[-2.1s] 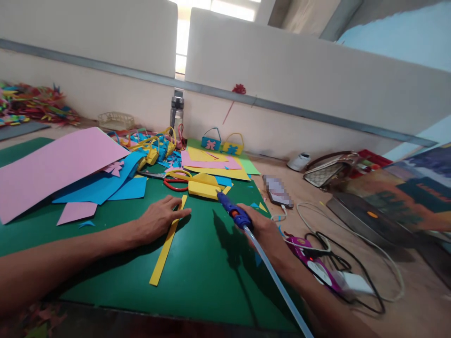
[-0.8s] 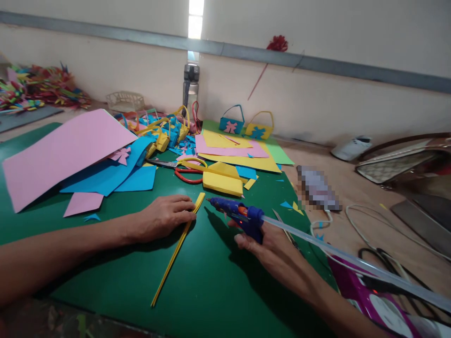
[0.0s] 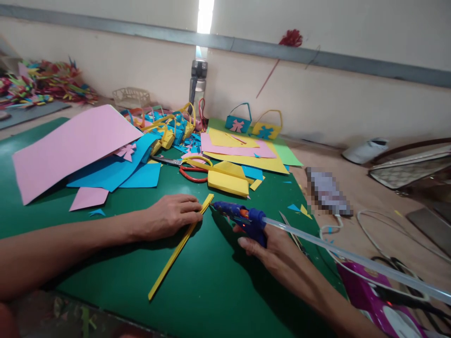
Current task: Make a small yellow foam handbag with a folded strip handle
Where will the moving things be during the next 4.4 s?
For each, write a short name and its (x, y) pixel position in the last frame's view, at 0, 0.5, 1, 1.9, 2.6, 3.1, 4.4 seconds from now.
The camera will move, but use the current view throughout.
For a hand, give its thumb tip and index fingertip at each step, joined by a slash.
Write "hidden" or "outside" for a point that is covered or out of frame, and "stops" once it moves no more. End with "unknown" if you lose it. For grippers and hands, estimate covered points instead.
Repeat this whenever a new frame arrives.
blue hot glue gun: (244, 218) (241, 212) (241, 209) hidden (240, 208) (239, 215) (230, 245)
left hand: (195, 218)/(201, 220) (195, 218)/(201, 220) (194, 215)/(198, 220) (193, 214)/(198, 219) (195, 215)/(198, 218) (195, 215)/(202, 215) (193, 214)/(200, 210)
right hand: (238, 235)/(235, 228) (236, 227)/(236, 227) (236, 224)/(236, 220) unknown

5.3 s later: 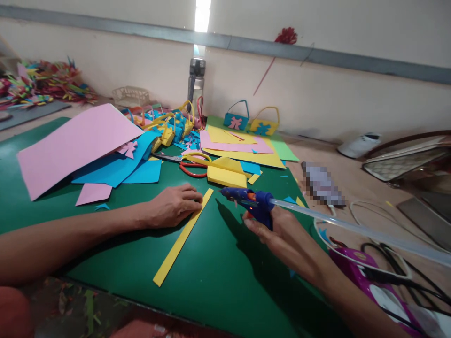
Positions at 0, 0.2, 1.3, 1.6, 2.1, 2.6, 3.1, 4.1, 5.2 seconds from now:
blue hot glue gun: (252, 202) (257, 202) (257, 204) (259, 204) (260, 209) (253, 224) (251, 235) (236, 238) (228, 233)
folded yellow foam strip: (184, 236) (184, 237) (184, 237) (185, 234) (185, 234) (187, 227) (189, 222) (186, 230) (187, 230)
left hand: (198, 208)/(201, 212) (200, 210)/(198, 214) (201, 211)/(216, 199) (199, 210)/(215, 190) (179, 221)/(186, 220) (187, 237)/(182, 226) (181, 237)/(184, 227) (186, 229)/(187, 229) (184, 229)/(189, 227)
right hand: (243, 217)/(245, 215) (247, 217)/(247, 214) (248, 217)/(246, 214) (249, 219)/(247, 217) (250, 225)/(246, 224) (245, 247)/(239, 241) (246, 255)/(242, 255) (232, 261)/(232, 254) (223, 251)/(223, 241)

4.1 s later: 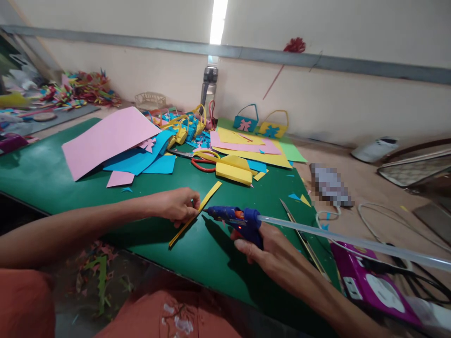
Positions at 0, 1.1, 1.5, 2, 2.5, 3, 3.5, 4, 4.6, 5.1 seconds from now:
blue hot glue gun: (240, 221) (234, 218) (230, 223) (226, 232) (222, 244) (220, 255) (222, 250) (231, 226) (235, 213) hidden
left hand: (196, 213)/(197, 213) (195, 212)/(199, 211) (196, 212)/(199, 212) (195, 212)/(199, 211) (193, 212)/(199, 211) (193, 212)/(199, 211) (193, 211)/(198, 212) (195, 213)/(199, 212) (195, 212)/(199, 213) (199, 201)/(198, 201)
right hand: (235, 237)/(236, 235) (228, 230)/(228, 225) (226, 237)/(223, 220) (224, 251)/(217, 230) (219, 262)/(211, 232) (215, 275)/(207, 235) (217, 269)/(209, 234) (226, 241)/(230, 244) (231, 227)/(237, 229) unknown

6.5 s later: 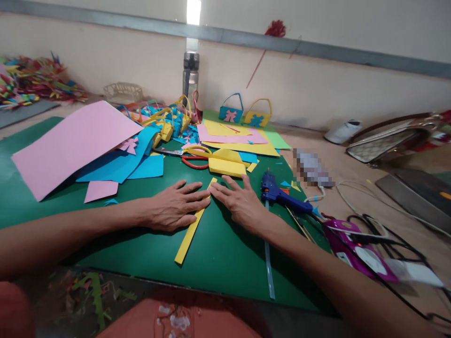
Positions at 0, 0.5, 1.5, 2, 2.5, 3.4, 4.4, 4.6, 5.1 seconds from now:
folded yellow foam strip: (195, 222) (195, 222) (195, 222) (209, 225) (225, 228) (232, 235) (224, 195) (223, 199) (225, 191)
left hand: (195, 218)/(211, 203) (176, 236)/(201, 226) (158, 244)/(176, 242) unknown
right hand: (232, 201)/(208, 189) (233, 201)/(208, 189) (226, 198)/(208, 190) (222, 203)/(213, 198) (234, 202)/(220, 194) (242, 200)/(226, 190) (225, 212)/(226, 222) (224, 214)/(226, 224) (225, 208)/(226, 217)

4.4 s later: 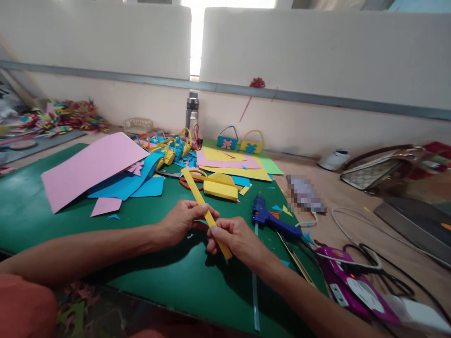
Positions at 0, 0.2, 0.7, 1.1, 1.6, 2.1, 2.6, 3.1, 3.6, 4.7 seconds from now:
folded yellow foam strip: (206, 212) (206, 216) (207, 208) (205, 212) (197, 202) (188, 196) (189, 197) (193, 199) (194, 202) (184, 190)
left hand: (213, 205)/(215, 215) (204, 191)/(205, 198) (176, 164)/(184, 173) (215, 210)/(206, 222) (203, 195)/(196, 205) (209, 205)/(200, 218) (211, 207)/(199, 220) (213, 206)/(198, 217) (210, 204)/(196, 213) (204, 197)/(196, 209)
right hand: (208, 228)/(209, 239) (207, 230)/(209, 241) (208, 225)/(210, 235) (206, 222)/(205, 238) (205, 228)/(207, 240) (209, 232)/(206, 236) (211, 213)/(220, 239) (209, 229)/(215, 245) (213, 233)/(216, 244) (215, 228)/(224, 241)

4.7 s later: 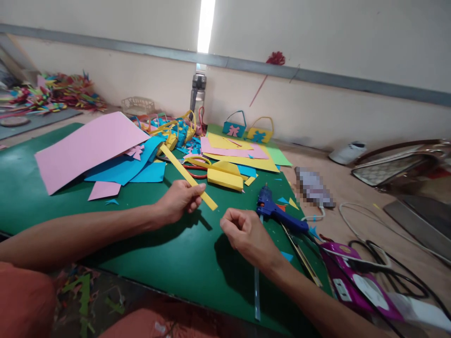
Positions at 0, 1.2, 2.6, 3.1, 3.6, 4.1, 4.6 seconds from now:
folded yellow foam strip: (189, 177) (228, 230) (189, 185) stops
left hand: (210, 186)/(200, 198) (228, 242)/(210, 266) (158, 162)/(148, 164) (253, 185)/(262, 212) (268, 186)/(268, 193) (208, 156)/(208, 157) (205, 154)/(201, 158)
right hand: (221, 220)/(230, 234) (242, 191)/(249, 209) (234, 204)/(240, 201) (237, 197)/(235, 213) (245, 179)/(239, 174) (250, 215)/(242, 204) (244, 223)/(232, 219)

